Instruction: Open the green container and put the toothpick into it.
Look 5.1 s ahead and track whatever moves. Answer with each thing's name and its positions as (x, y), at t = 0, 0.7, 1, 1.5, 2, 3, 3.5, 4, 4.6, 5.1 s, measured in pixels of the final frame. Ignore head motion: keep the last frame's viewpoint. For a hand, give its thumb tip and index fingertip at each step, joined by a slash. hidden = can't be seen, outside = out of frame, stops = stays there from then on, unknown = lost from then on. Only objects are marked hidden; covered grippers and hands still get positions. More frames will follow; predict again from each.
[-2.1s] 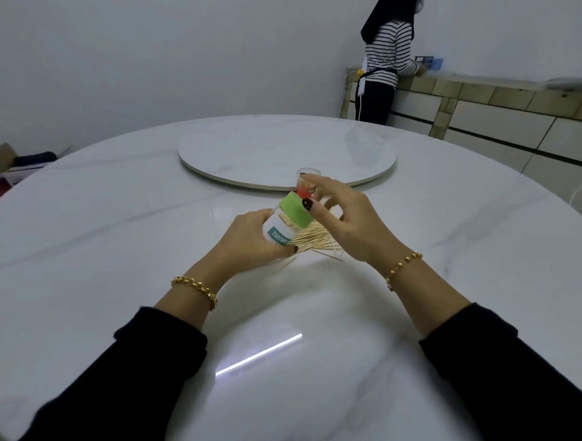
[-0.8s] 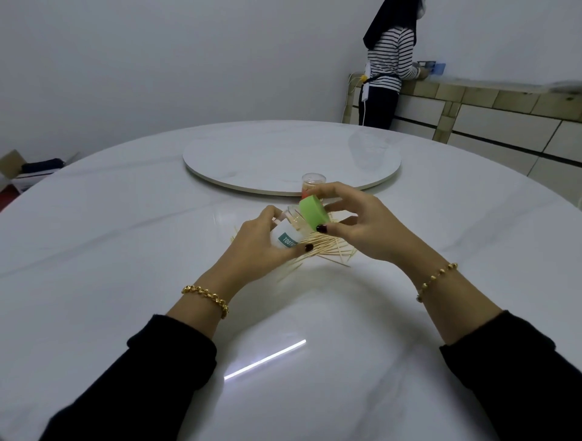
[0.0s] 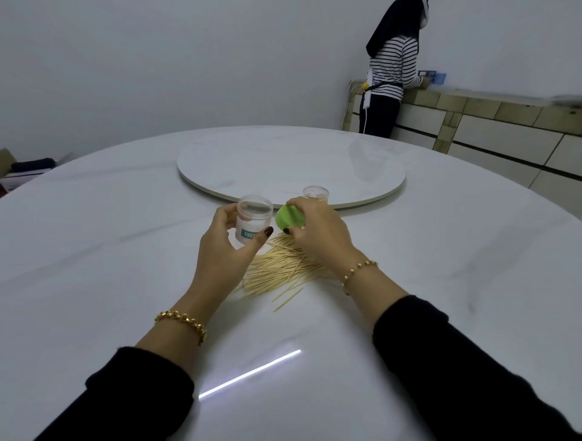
clear toothpick container with teal label: (254, 220) (250, 220) (255, 225) (261, 228) (262, 230) (202, 221) (240, 231) (279, 244) stops
green lid: (289, 217) (276, 218) stops
pile of toothpicks: (284, 266) (284, 266) (284, 266) (284, 266) (288, 262) (308, 257) (294, 273) (313, 277) (321, 278) (321, 278)
left hand: (270, 229)/(248, 207) (265, 229)/(244, 207) (272, 236)/(252, 212) (277, 238)/(258, 214) (278, 241)/(261, 216) (216, 231)/(197, 208) (253, 242)/(238, 218) (294, 255)/(278, 227) (297, 260)/(282, 231) (294, 256)/(278, 227)
right hand: (288, 226)/(287, 201) (298, 212)/(285, 204) (293, 229)/(283, 227) (320, 233)/(308, 226) (316, 241)/(314, 251) (232, 251)/(231, 241) (285, 244)/(283, 236) (325, 262)/(324, 253) (318, 275)/(314, 254) (316, 254)/(314, 253)

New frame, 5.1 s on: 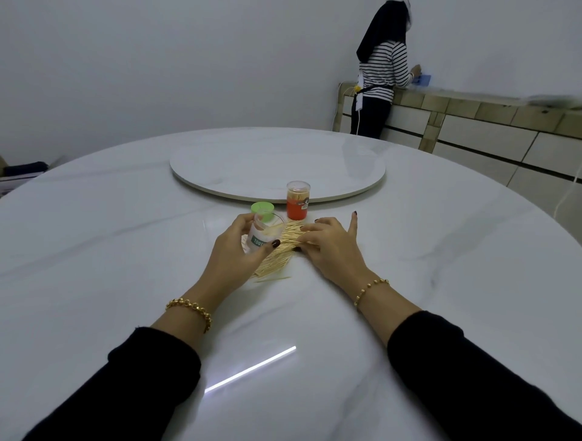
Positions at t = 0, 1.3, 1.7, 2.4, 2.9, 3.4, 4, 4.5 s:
clear toothpick container with teal label: (265, 233) (270, 234) (268, 234) (278, 241) (273, 241) (230, 224) (226, 227) (236, 231)
small bunch of toothpicks: (299, 238) (291, 187) (274, 229) hidden hidden hidden hidden hidden
left hand: (276, 241)/(262, 217) (282, 244)/(271, 219) (280, 241)/(267, 218) (291, 253)/(277, 226) (287, 251)/(273, 227) (244, 234)/(226, 213) (241, 237)/(223, 216) (249, 241)/(234, 219)
right hand: (298, 241)/(296, 241) (291, 189)/(282, 192) (303, 194)/(289, 192) (353, 272)/(357, 264) (327, 264)/(330, 266) (261, 251)/(263, 250) (255, 262)/(264, 255) (277, 296)/(275, 255)

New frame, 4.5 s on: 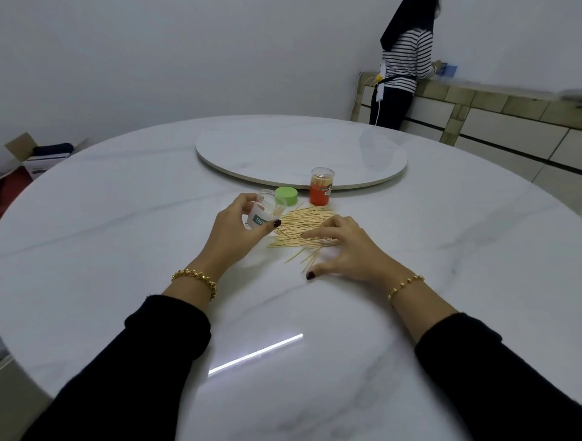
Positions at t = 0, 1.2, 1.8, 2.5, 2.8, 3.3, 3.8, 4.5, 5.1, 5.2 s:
clear toothpick container with teal label: (265, 211) (298, 204) (303, 201) (285, 201) (285, 203) (290, 203) (303, 210) (289, 206) stops
small bunch of toothpicks: hidden (339, 183) (320, 182) hidden hidden hidden hidden hidden hidden hidden
small bunch of toothpicks: hidden hidden hidden hidden hidden (331, 189) (321, 177) hidden hidden hidden
left hand: (277, 221)/(263, 200) (311, 212)/(295, 192) (315, 209)/(304, 188) (297, 210)/(282, 191) (298, 211)/(282, 190) (302, 211)/(287, 191) (316, 221)/(301, 196) (301, 214)/(287, 192) stops
right hand: (303, 273)/(300, 236) (341, 182)/(332, 191) (327, 169)/(312, 176) (319, 216)/(311, 205) (313, 219)/(312, 215) (339, 191)/(331, 191) (325, 170)/(316, 171) (307, 218)/(303, 211) (314, 220)/(313, 220) (317, 217)/(315, 217)

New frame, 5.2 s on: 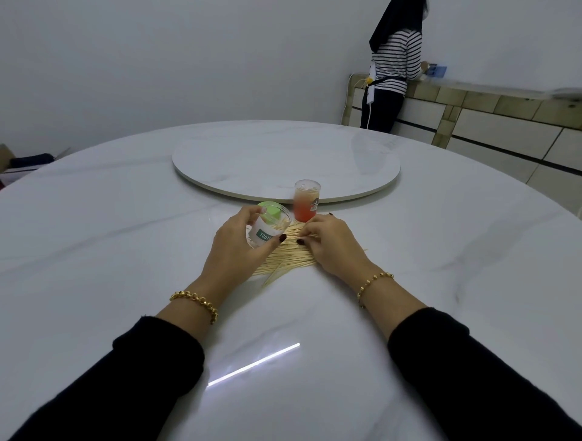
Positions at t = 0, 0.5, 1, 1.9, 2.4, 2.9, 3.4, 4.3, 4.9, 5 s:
clear toothpick container with teal label: (268, 226) (266, 224) (269, 226) (274, 230) (271, 228) (270, 227) (269, 225) (284, 232) stops
small bunch of toothpicks: hidden (308, 210) (306, 204) (290, 219) hidden hidden hidden hidden hidden hidden
small bunch of toothpicks: hidden hidden hidden hidden hidden hidden (307, 211) (313, 182) (301, 202) (300, 204)
left hand: (283, 235)/(266, 211) (281, 232)/(262, 208) (284, 236)/(266, 210) (289, 240)/(272, 211) (286, 239)/(268, 211) (284, 237)/(265, 210) (284, 234)/(266, 207) (298, 244)/(280, 213) stops
right hand: (302, 236)/(300, 237) (326, 213)/(315, 215) (333, 203)/(324, 201) (309, 218)/(291, 212) (311, 220)/(304, 218) (297, 238)/(297, 234) (315, 216)/(308, 219) (313, 174)/(305, 174) (302, 191)/(288, 192) (301, 194)/(288, 192)

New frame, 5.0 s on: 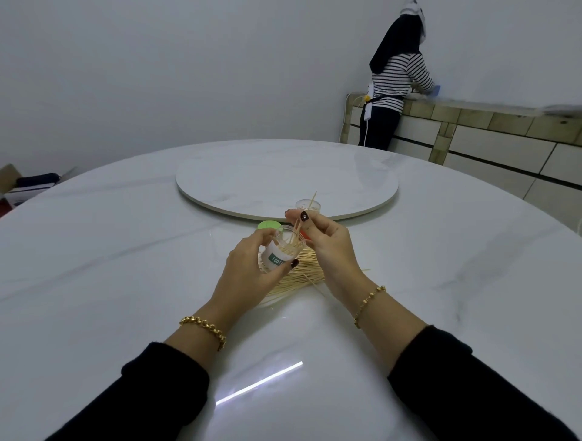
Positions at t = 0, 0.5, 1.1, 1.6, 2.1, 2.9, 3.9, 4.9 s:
clear toothpick container with teal label: (282, 251) (280, 247) (273, 245) (273, 245) (269, 243) (274, 247) (270, 250) (267, 252)
small bunch of toothpicks: (300, 225) (296, 239) (283, 245) hidden hidden hidden hidden hidden
small bunch of toothpicks: hidden hidden hidden hidden hidden hidden (306, 262) (293, 241)
left hand: (297, 262)/(279, 233) (295, 260)/(278, 231) (288, 257)/(271, 228) (287, 256)/(272, 227) (282, 249)/(268, 222) (285, 261)/(275, 227) stops
right hand: (302, 215)/(289, 213) (316, 209)/(292, 210) (301, 231)/(295, 219) (316, 223)/(293, 232) (314, 225)/(294, 218) (308, 231)/(292, 245) (311, 258)/(309, 258) (317, 237)/(307, 236)

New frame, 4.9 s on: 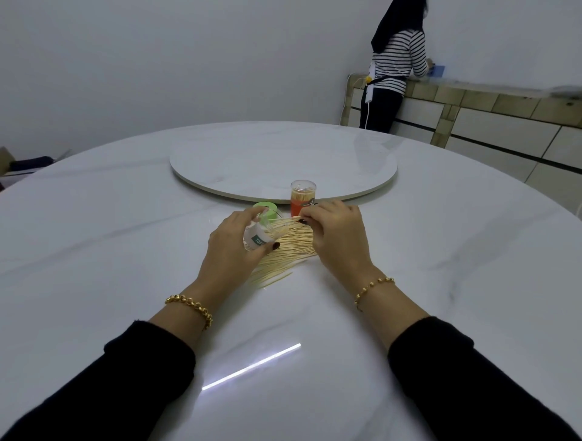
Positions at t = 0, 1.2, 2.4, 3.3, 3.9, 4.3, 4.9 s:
small bunch of toothpicks: (287, 221) (280, 223) (274, 228) hidden hidden hidden hidden
small bunch of toothpicks: hidden hidden hidden hidden (298, 240) (305, 220) (295, 214)
right hand: (311, 217)/(301, 216) (300, 219)/(293, 216) (288, 221)/(281, 232) (306, 242)/(304, 230) (303, 238)/(300, 238) (321, 220)/(316, 225) (316, 222)/(306, 219)

